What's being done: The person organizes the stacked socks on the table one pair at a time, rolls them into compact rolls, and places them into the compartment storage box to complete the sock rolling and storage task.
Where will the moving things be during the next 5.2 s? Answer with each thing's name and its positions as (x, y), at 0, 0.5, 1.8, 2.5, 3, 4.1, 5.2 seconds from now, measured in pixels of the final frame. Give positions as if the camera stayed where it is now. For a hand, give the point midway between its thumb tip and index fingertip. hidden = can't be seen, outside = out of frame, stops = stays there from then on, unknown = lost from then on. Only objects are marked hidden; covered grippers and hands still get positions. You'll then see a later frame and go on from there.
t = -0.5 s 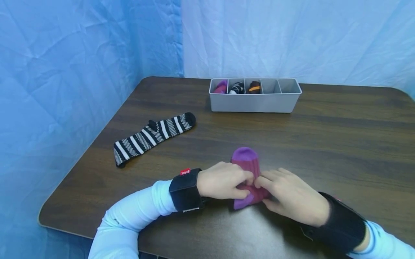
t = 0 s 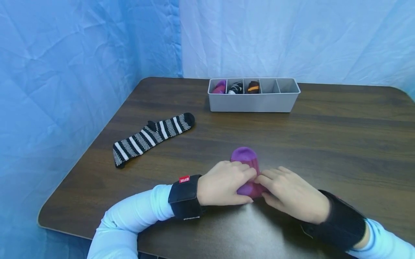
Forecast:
magenta socks with purple toe and yellow cuff: (250, 170) (247, 162) (254, 172) (249, 190) (248, 188) (251, 193) (260, 189)
left hand: (250, 189) (255, 191) (244, 181) (245, 185) (241, 182) (242, 188) (250, 185)

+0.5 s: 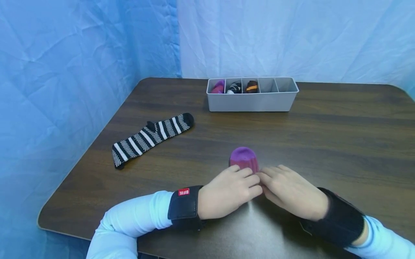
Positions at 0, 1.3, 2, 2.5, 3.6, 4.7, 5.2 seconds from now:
magenta socks with purple toe and yellow cuff: (246, 161) (252, 171) (248, 189) (247, 188) (250, 192) (258, 189) (264, 182)
left hand: (254, 190) (243, 181) (244, 184) (240, 182) (241, 187) (249, 184) (253, 182)
right hand: (257, 185) (255, 184) (254, 196) (254, 193) (255, 195) (256, 184) (262, 154)

